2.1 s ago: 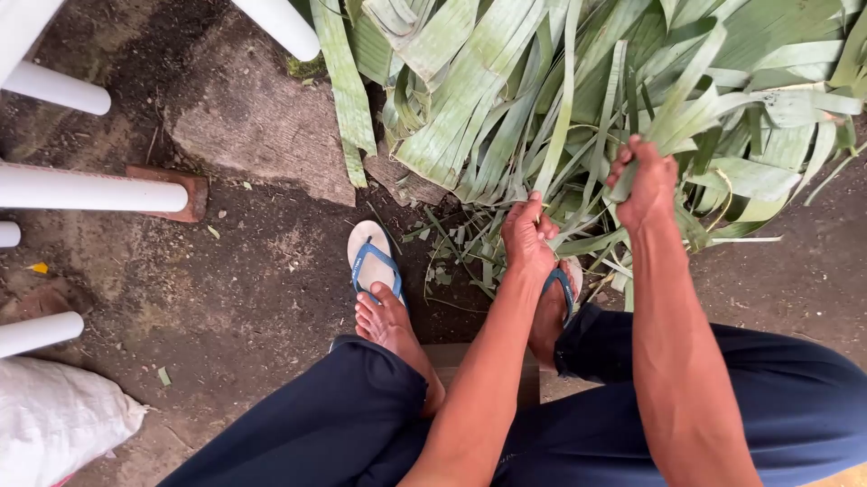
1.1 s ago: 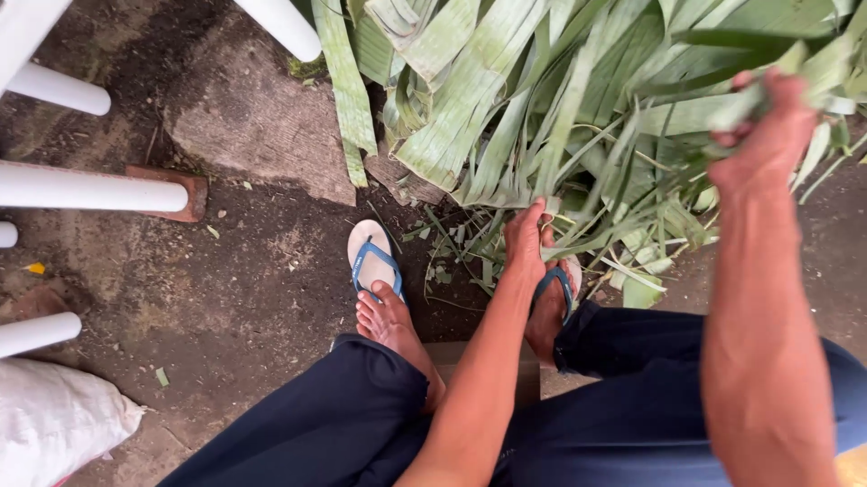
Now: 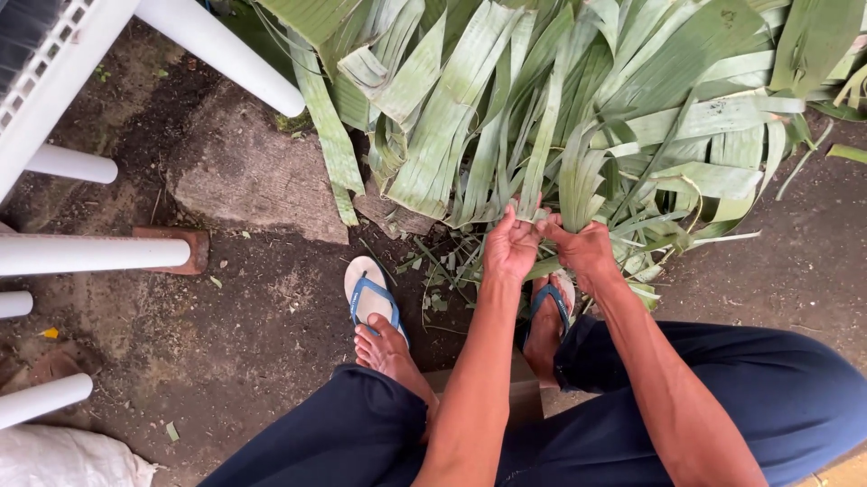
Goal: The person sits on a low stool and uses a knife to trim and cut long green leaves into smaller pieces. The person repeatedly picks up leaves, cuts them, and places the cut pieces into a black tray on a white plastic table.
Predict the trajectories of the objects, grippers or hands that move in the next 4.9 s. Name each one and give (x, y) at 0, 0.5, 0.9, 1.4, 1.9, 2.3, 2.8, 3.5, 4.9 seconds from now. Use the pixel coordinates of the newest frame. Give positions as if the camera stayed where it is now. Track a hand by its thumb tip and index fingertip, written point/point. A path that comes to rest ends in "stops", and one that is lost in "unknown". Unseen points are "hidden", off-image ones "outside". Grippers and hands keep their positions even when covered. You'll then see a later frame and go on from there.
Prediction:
bundle of green leaf strips: (578, 189) (607, 160) (594, 144) (686, 117) (644, 139) (640, 146) (680, 135) (657, 142) (692, 122)
split banana leaf section: (481, 135) (473, 134) (473, 130) (461, 132) (473, 135) stops
left hand: (512, 205)/(514, 205) (517, 205)/(517, 194) (520, 207)/(520, 205) (487, 203)/(492, 192) (531, 181)/(549, 193) (568, 195)/(548, 182) (551, 242)/(539, 227) (565, 217)/(552, 218) (551, 249)/(524, 274)
right hand: (544, 230)/(552, 235) (572, 180)/(569, 191) (560, 161)/(566, 169) (650, 107)/(664, 132) (595, 148)/(601, 160) (585, 156)/(595, 169) (628, 132)/(637, 160) (601, 145)/(613, 164) (624, 129)/(644, 156)

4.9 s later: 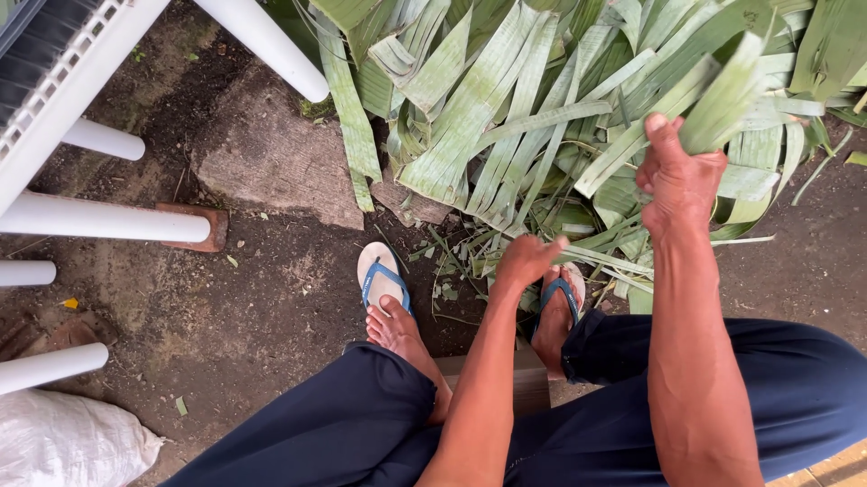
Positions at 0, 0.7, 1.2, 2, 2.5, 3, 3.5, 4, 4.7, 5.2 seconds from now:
bundle of green leaf strips: (715, 108) (599, 160) (653, 127) (820, 65) (693, 113) (612, 124) (614, 175) (597, 138) (680, 115) (621, 149)
split banana leaf section: (490, 124) (490, 124) (480, 130) (505, 101) (504, 91) (521, 25) (498, 92) (493, 99) (475, 94) (479, 103)
left hand: (567, 237)/(539, 262) (576, 220)/(571, 222) (490, 223)/(494, 225) (530, 175)/(530, 172) (528, 102)/(532, 115) (492, 92)/(502, 110) (480, 155)/(506, 152) (481, 159)/(498, 159) (487, 174)/(491, 178) (507, 182)/(513, 190)
right hand: (647, 114)/(666, 142) (600, 172)/(553, 193) (624, 154)/(625, 154) (787, 63)/(758, 94) (732, 122)/(705, 134) (593, 102)/(565, 111) (571, 172)/(558, 181) (552, 146)/(555, 163) (640, 103)/(624, 124) (570, 161)/(564, 171)

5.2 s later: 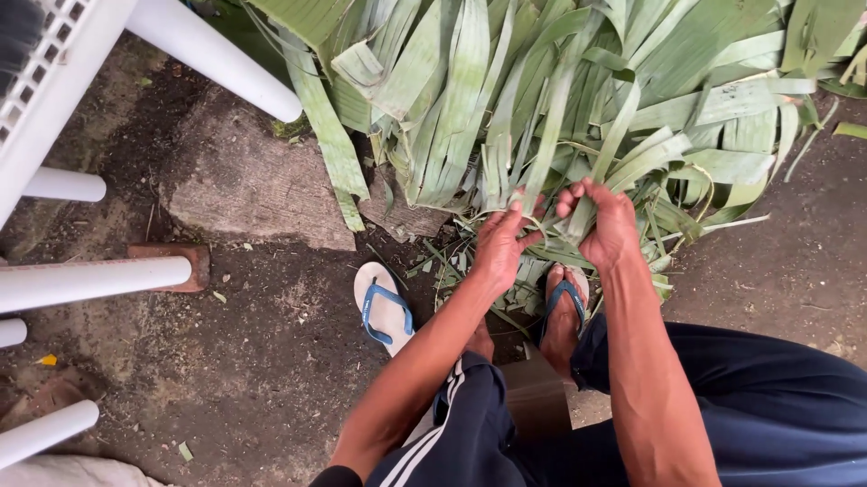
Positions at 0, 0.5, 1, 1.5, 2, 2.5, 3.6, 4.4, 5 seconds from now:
bundle of green leaf strips: (637, 162) (607, 189) (591, 197) (609, 163) (617, 157) (642, 138) (584, 164) (599, 175) (620, 162)
split banana leaf section: (481, 122) (486, 122) (490, 128) (486, 130) (469, 130) (463, 123) (464, 132) (474, 133) (474, 127)
long pale leaf strip: hidden hidden hidden hidden hidden hidden (553, 121) (577, 118) (565, 113)
left hand: (516, 200)/(521, 208) (534, 194)/(543, 194) (496, 197)/(516, 195) (486, 193)/(501, 186) (488, 200)/(515, 200) (472, 185)/(493, 186) (528, 212)/(522, 217) (502, 203)/(517, 216) (504, 210)/(504, 222)
right hand: (583, 177)/(577, 188) (554, 212)/(559, 213) (536, 236)/(547, 237) (570, 180)/(557, 198) (561, 168)/(563, 180) (595, 153)/(595, 164) (560, 173)/(546, 189) (549, 199)/(555, 206) (582, 172)/(571, 190)

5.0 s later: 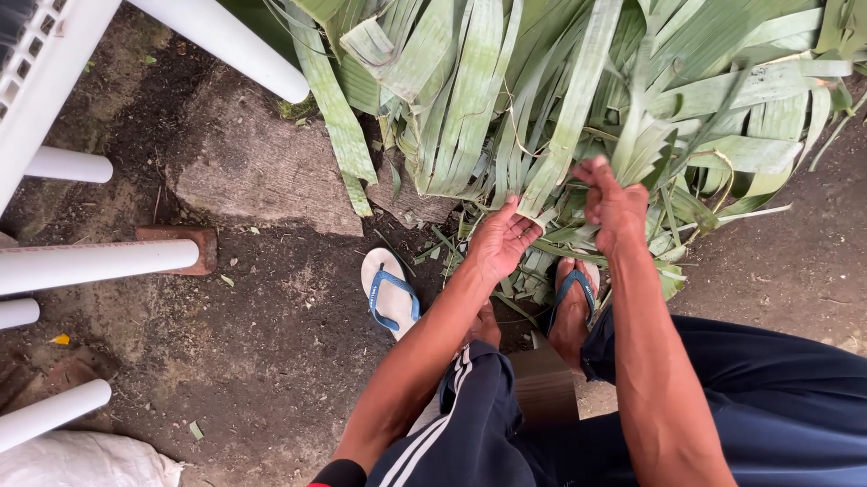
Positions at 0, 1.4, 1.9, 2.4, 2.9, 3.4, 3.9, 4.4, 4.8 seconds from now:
bundle of green leaf strips: (637, 146) (662, 134) (652, 126) (656, 129) (676, 151) (831, 142) (636, 188) (611, 189) (632, 176)
long pale leaf strip: (580, 95) (621, 103) (597, 109) (580, 107) (577, 127) (591, 142) (594, 150) (592, 150) (583, 140)
left hand: (513, 195)/(513, 208) (565, 197)/(568, 159) (564, 187)/(567, 185) (543, 189)/(548, 186) (527, 209)/(526, 197) (541, 226)/(542, 218) (550, 217)/(551, 204) (544, 219)/(541, 197) (537, 199)/(519, 185)
right hand: (597, 156)/(584, 176) (608, 160)/(616, 161) (596, 156)/(603, 157) (611, 158)/(605, 159) (650, 170)/(620, 177) outside/(856, 142) (580, 219)/(568, 237) (547, 227)/(554, 230) (604, 201)/(582, 209)

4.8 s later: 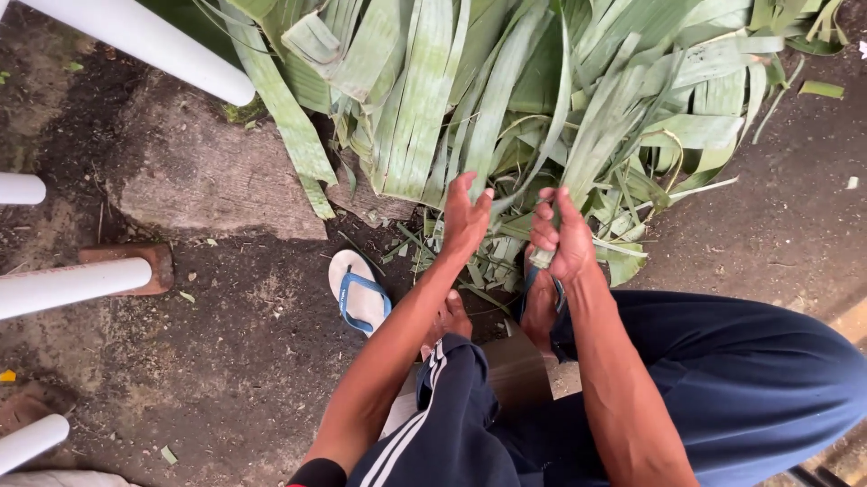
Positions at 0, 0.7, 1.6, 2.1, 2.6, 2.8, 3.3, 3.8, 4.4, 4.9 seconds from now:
bundle of green leaf strips: (585, 160) (520, 188) (307, 208) (321, 221) (254, 200) (261, 208) (270, 178) (256, 131) (282, 195) (261, 165)
black-handled knife: hidden hidden hidden outside outside outside outside (390, 180) (419, 261) (445, 273)
left hand: (497, 189)/(480, 175) (527, 190)/(548, 201) (285, 184)/(320, 176) (330, 252)/(349, 233) (292, 224)/(298, 208) (280, 235)/(299, 195) (289, 206)/(296, 171) (291, 166)/(296, 106) (313, 205)/(319, 157) (295, 181)/(303, 133)
right hand: (561, 186)/(541, 195) (504, 230)/(494, 255) (376, 308)/(378, 243) (372, 272)/(367, 274) outside outside outside (369, 195)/(381, 211) (410, 218)/(406, 238) (456, 247)/(432, 240)

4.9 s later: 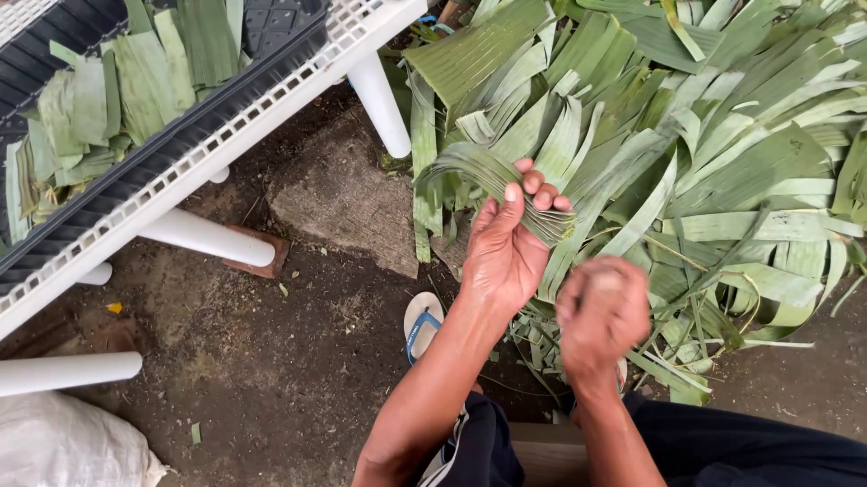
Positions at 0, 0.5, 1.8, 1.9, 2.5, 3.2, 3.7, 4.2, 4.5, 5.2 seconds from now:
bundle of green leaf strips: (494, 176) (495, 187) (493, 191) (494, 193) (497, 192) (502, 189) (505, 188) (507, 195) stops
black-handled knife: (596, 287) (602, 269) (595, 242) (598, 250) (595, 244) (595, 243) (567, 254) (597, 265) (603, 248) (579, 256)
left hand: (516, 191)/(529, 164) (524, 198)/(528, 170) (512, 200)/(520, 175) (514, 201)/(522, 177) (513, 206)/(525, 175) (510, 202)/(526, 177) (511, 197)/(529, 174) (516, 206)/(535, 182) (525, 214)/(543, 185) (518, 206)/(535, 186)
right hand: (607, 272)/(587, 263) (563, 249)/(591, 246) (559, 245)/(562, 261) (599, 237)/(577, 253) (583, 243)/(564, 254) (572, 246)/(568, 243) (582, 265)/(559, 278) (569, 273)/(591, 243) (580, 252)/(594, 246) (580, 272)/(564, 281)

